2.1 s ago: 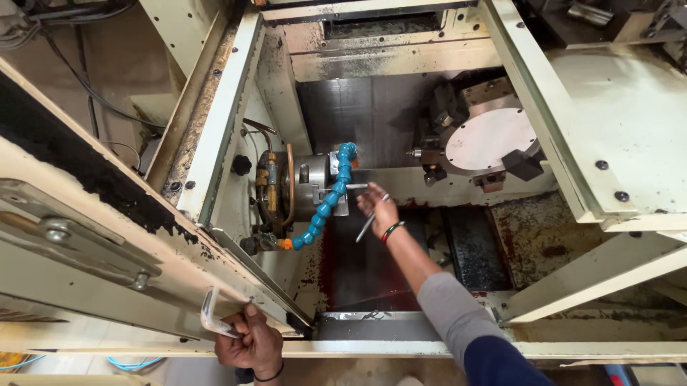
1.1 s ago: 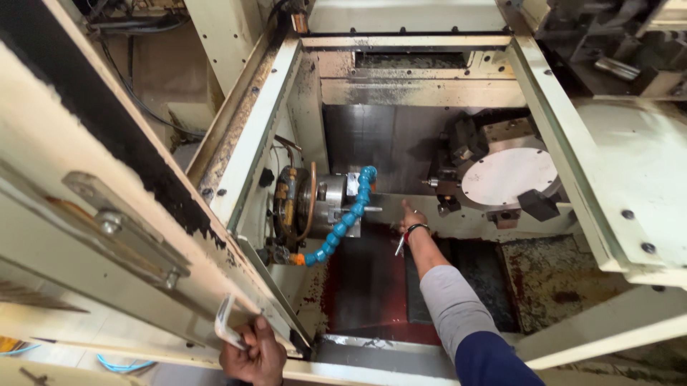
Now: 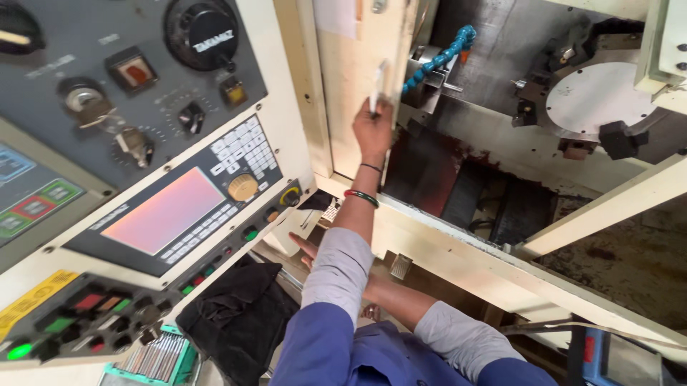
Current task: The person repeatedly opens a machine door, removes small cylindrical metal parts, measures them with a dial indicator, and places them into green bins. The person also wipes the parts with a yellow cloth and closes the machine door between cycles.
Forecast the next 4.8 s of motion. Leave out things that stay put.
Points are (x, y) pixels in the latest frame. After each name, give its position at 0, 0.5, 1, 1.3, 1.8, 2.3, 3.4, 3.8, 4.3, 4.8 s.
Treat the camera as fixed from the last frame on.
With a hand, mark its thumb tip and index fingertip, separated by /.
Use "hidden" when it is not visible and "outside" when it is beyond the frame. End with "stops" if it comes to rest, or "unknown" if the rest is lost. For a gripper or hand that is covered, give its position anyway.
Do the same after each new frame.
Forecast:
cream sliding machine door: (360, 54) (413, 67) (434, 81) (451, 88) (463, 94) (481, 97) (503, 147) stops
small steel rod: hidden hidden hidden (470, 348) (524, 345) (585, 342) (598, 374) (616, 383) (642, 383) outside
left hand: (390, 93)/(386, 100) (477, 140)/(467, 118) (563, 182)/(549, 179) (597, 200)/(581, 201) (622, 214)/(599, 216) (626, 218)/(601, 220) (582, 359)/(598, 338) (613, 383)/(617, 383) (628, 381)/(632, 382) (618, 383)/(615, 380)
right hand: (307, 275)/(298, 248) (283, 263)/(254, 229) (352, 268)/(347, 256) (470, 312)/(466, 302) (538, 347)/(542, 343) (608, 349)/(609, 345) (608, 371)/(618, 371) (614, 378)/(620, 382) (635, 382)/(648, 379) (630, 384)/outside

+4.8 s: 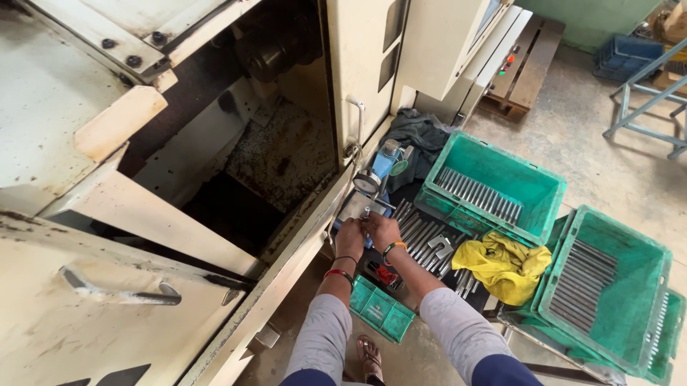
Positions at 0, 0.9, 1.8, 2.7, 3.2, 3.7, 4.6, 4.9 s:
small steel rod: (366, 214) (367, 207) (367, 207) (368, 204) (368, 270) (352, 324) stops
flat metal snap gauge: (440, 248) (440, 248) (440, 248) (440, 248) (440, 248) hidden hidden (442, 233)
left hand: (363, 225)/(362, 224) (366, 215)/(364, 216) (365, 212)/(364, 213) (366, 211)/(366, 209) (368, 280)/(369, 262) (362, 336)/(358, 323) stops
right hand: (363, 222)/(365, 214) (366, 213)/(365, 205) (367, 210)/(365, 203) (364, 208)/(366, 205) (364, 278)/(367, 279) (426, 244)/(445, 224) (425, 249)/(438, 228) (426, 242)/(439, 225)

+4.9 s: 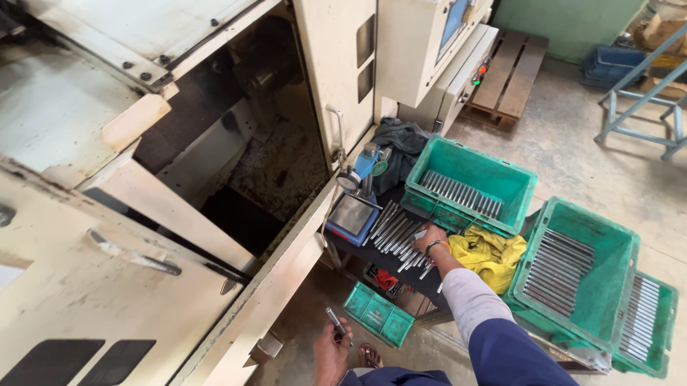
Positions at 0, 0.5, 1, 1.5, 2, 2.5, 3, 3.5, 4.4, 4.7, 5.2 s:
small steel rod: (338, 325) (331, 320) (274, 312) (238, 309) (253, 315) (260, 318) (277, 319) (308, 330) (285, 304) (285, 323) (291, 325)
flat metal snap gauge: (421, 234) (377, 276) (302, 305) (274, 300) (269, 311) (272, 317) (275, 323) (289, 335) (281, 311) (287, 323) (284, 325)
left hand: (349, 335)/(343, 322) (342, 320)/(343, 322) (302, 304)/(286, 314) (249, 311)/(257, 316) (253, 333)/(241, 321) (258, 338)/(246, 323) (273, 326)/(260, 323) (311, 343)/(308, 344) (292, 325)/(281, 326) (306, 336)/(292, 337) (306, 329)/(296, 348)
right hand: (410, 245)/(422, 229) (378, 284)/(381, 269) (330, 275)/(335, 281) (276, 277)/(282, 294) (273, 283)/(274, 299) (275, 288)/(274, 303) (275, 300)/(276, 313) (278, 326)/(296, 327) (276, 282)/(282, 308) (273, 305)/(285, 323) (271, 313)/(281, 319)

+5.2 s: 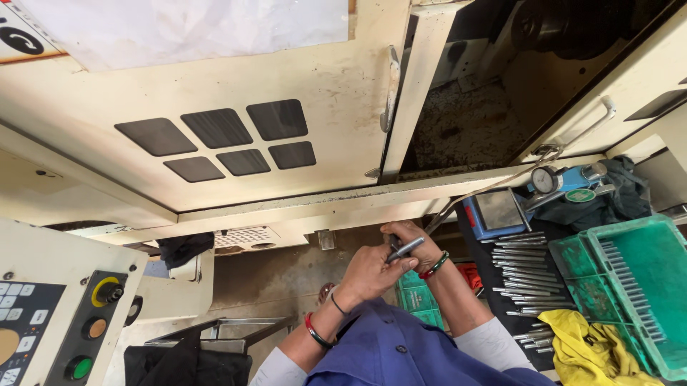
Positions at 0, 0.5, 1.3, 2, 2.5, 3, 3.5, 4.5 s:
small steel rod: (405, 250) (381, 229) (368, 226) (393, 236) (393, 245) (395, 248) (408, 255) (425, 324)
flat metal snap gauge: (396, 244) (410, 213) (393, 230) (392, 240) (393, 246) (389, 247) (407, 256) (436, 316)
left hand: (416, 263)/(392, 268) (394, 251)/(373, 249) (385, 233)/(375, 237) (381, 243)/(377, 233) (385, 251)/(382, 247) (387, 256)/(379, 250) (402, 283)/(385, 264) (444, 326)/(419, 320)
right hand: (387, 227)/(390, 238) (417, 186)/(413, 211) (400, 211)/(389, 225) (399, 217)/(388, 241) (396, 223)/(389, 246) (393, 223)/(389, 247) (410, 220)/(400, 248) (425, 288)/(426, 300)

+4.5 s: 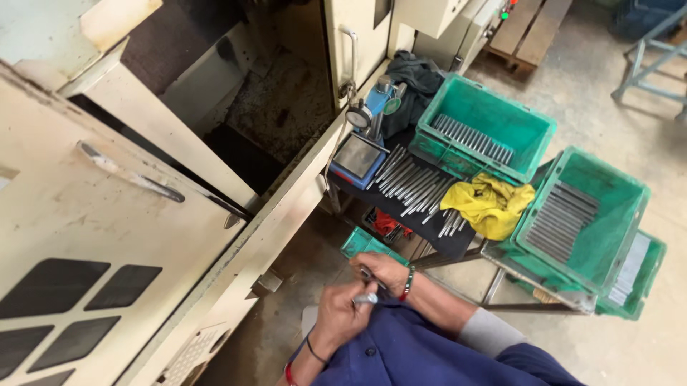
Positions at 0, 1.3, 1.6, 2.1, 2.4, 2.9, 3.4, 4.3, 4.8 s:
small steel rod: (364, 299) (330, 242) (360, 216) (457, 160) (507, 137) (492, 148) (492, 154) hidden hidden
flat metal snap gauge: (371, 279) (434, 174) stops
left hand: (377, 288)/(359, 300) (346, 237)/(332, 257) (370, 232)/(362, 230) (452, 160)/(460, 153) (507, 134)/(508, 134) (490, 152)/(485, 154) (486, 150)/(482, 155) (404, 199)/(403, 196) (350, 238)/(349, 235)
right hand: (353, 260)/(361, 268) (426, 172)/(428, 173) (371, 207)/(360, 214) (450, 166)/(452, 151) (501, 140)/(506, 133) (493, 157)/(490, 154) (493, 158)/(489, 161) (496, 148)/(496, 151) (417, 209)/(429, 207)

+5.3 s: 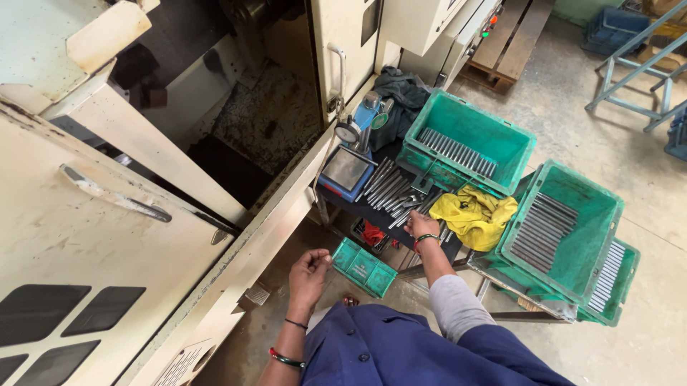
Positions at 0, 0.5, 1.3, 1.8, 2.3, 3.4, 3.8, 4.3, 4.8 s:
small steel rod: (413, 218) (384, 230) (266, 237) (155, 185) (176, 189) (194, 186) (192, 187) stops
left hand: (328, 258)/(327, 254) (356, 251)/(352, 244) (197, 230)/(192, 215) (219, 177)/(199, 172) (206, 177)/(183, 162) (188, 179)/(199, 160) (189, 176)/(199, 158) (182, 181)/(194, 161) (184, 183)/(192, 160)
right hand: (409, 205)/(408, 210) (378, 250)/(374, 242) (244, 224)/(241, 236) (117, 192)/(122, 200) (150, 201)/(155, 205) (167, 193)/(187, 210) (164, 196)/(190, 213) (160, 202)/(185, 215) (162, 201)/(180, 209)

